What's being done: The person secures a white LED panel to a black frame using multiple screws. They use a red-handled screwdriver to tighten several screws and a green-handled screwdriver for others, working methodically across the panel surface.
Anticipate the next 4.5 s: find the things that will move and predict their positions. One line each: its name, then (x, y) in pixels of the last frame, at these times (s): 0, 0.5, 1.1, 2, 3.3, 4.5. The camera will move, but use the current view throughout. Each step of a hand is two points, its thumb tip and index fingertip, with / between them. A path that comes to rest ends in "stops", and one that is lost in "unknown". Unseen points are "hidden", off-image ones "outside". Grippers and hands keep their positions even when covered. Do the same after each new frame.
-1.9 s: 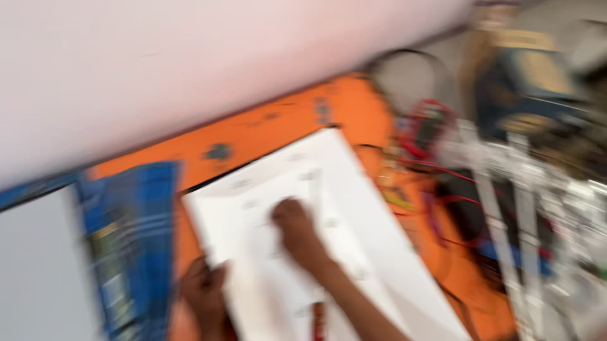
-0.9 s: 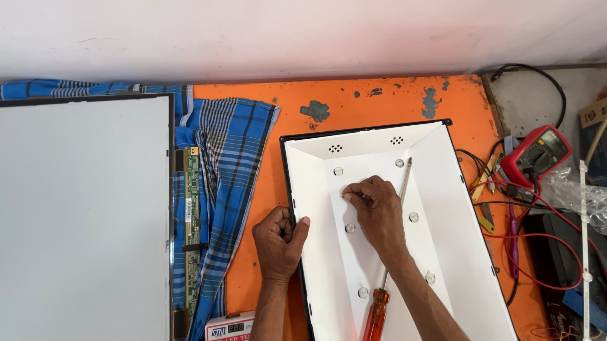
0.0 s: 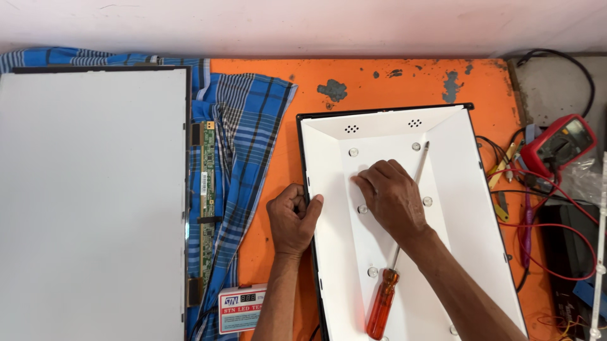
red-handled screwdriver: (395, 254) (398, 244) (552, 184) (504, 149) (491, 140) (476, 124)
right hand: (359, 179)/(364, 178) (388, 309)/(377, 292) (561, 191)/(575, 166) (507, 127)/(544, 110) (491, 133)/outside (483, 122)/outside

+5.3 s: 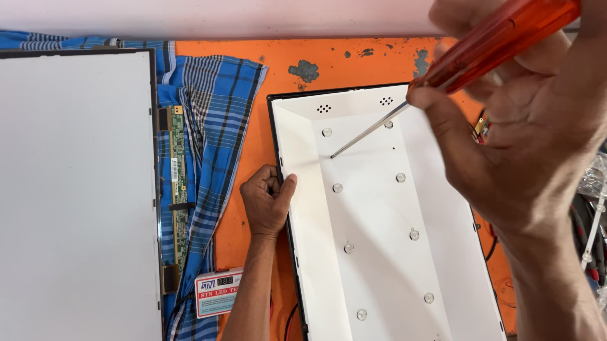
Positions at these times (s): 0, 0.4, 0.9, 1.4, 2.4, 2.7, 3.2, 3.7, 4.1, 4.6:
red-handled screwdriver: (427, 87) (427, 86) (425, 86) (418, 82) (410, 88) (395, 90) (399, 90) (517, 63) (589, 197) (591, 214)
left hand: (293, 176)/(285, 189) (292, 175)/(284, 189) (293, 176)/(285, 189) (293, 176)/(285, 189) (291, 177)/(283, 192) (290, 176)/(281, 190) (287, 175)/(279, 188) (251, 166)/(264, 169) (335, 162)/(339, 163) (350, 156)/(355, 162)
right hand: (422, 95)/(514, 27) (433, 86)/outside (438, 83)/outside (427, 94)/outside (401, 91)/outside (379, 90)/outside (380, 93)/(463, 0) (514, 69)/outside outside outside

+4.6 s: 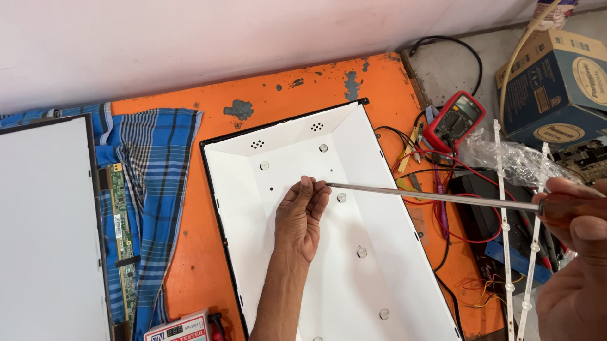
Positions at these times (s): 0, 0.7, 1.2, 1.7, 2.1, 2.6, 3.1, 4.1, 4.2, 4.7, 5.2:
red-handled screwdriver: (522, 206) (524, 205) (529, 196) (523, 185) (488, 168) (491, 169) (503, 178) (498, 187) (498, 189) (500, 192) (495, 193)
left hand: (305, 179)/(312, 184) (304, 181)/(312, 184) (317, 187)/(323, 192) (331, 186)/(328, 176) (353, 206)/(347, 190) (337, 191)/(337, 177) (326, 171)/(327, 169) (327, 173)/(328, 170) (326, 174)/(327, 171) stops
right hand: (581, 224)/(580, 205) (593, 231)/(569, 226) (591, 200)/(572, 200) (579, 194)/(566, 193) (511, 161)/(530, 148) (514, 164)/(532, 152) (535, 180)/(553, 168) (525, 187)/(546, 175) (524, 189)/(545, 177) (526, 195)/(548, 185) (520, 195)/(545, 182)

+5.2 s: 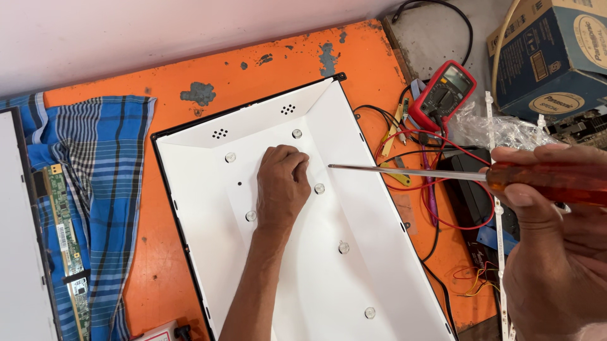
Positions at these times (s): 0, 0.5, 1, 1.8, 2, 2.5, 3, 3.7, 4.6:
red-handled screwdriver: (488, 177) (486, 178) (489, 179) (482, 178) (479, 171) (466, 158) (464, 139) (468, 136) (469, 144)
right hand: (516, 178)/(545, 162) (513, 179)/(541, 163) (517, 180)/(546, 163) (509, 173)/(535, 157) (506, 162)/(530, 150) (487, 144)/(509, 140) (486, 124)/(519, 114) (492, 120)/(522, 108) (497, 130)/(527, 118)

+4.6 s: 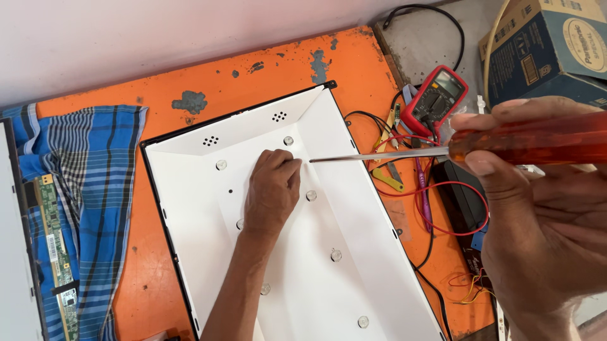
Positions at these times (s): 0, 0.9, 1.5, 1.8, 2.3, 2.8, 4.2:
red-handled screwdriver: (455, 150) (450, 149) (426, 141) (418, 141) (345, 121) (303, 123) (318, 101)
left hand: (299, 167)/(298, 166) (297, 167)/(300, 162) (300, 166)/(301, 161) (301, 166)/(303, 160) (299, 164)/(301, 157) (301, 160)/(302, 154) (303, 163)/(306, 153)
right hand: (483, 135)/(512, 123) (469, 134)/(498, 125) (433, 129)/(446, 157) (423, 128)/(431, 146) (332, 137)/(381, 44) (302, 139)/(304, 53) (314, 103)/(359, 3)

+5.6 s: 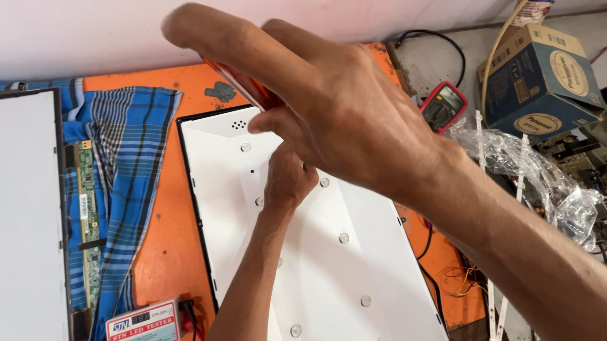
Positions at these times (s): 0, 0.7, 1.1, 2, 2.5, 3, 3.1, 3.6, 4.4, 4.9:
red-handled screwdriver: (261, 99) (285, 86) (305, 75) (502, 143) (398, 235) hidden hidden hidden hidden hidden
green-handled screwdriver: hidden hidden hidden hidden hidden hidden hidden hidden (591, 326) (437, 286)
crumpled clear plastic wrap: (539, 175) (539, 175) (539, 175) (539, 175) (539, 175) (539, 175) (539, 175) (539, 175) (539, 175) (453, 183)
left hand: (312, 153)/(313, 148) (317, 151)/(319, 149) (316, 151)/(318, 149) (318, 160)/(319, 157) (302, 166)/(302, 165) (286, 203)/(282, 198) (281, 205)/(278, 200) (276, 204)/(273, 203) (280, 204)/(279, 196) (367, 250)/(368, 214)
right hand: (257, 122)/(190, 33) (270, 99)/(232, 12) (296, 77)/outside (502, 149)/(536, 133) (404, 261)/(408, 249) (444, 275)/(446, 269) (507, 281)/(507, 275) (512, 262)/(517, 264) outside (480, 317)/(481, 306)

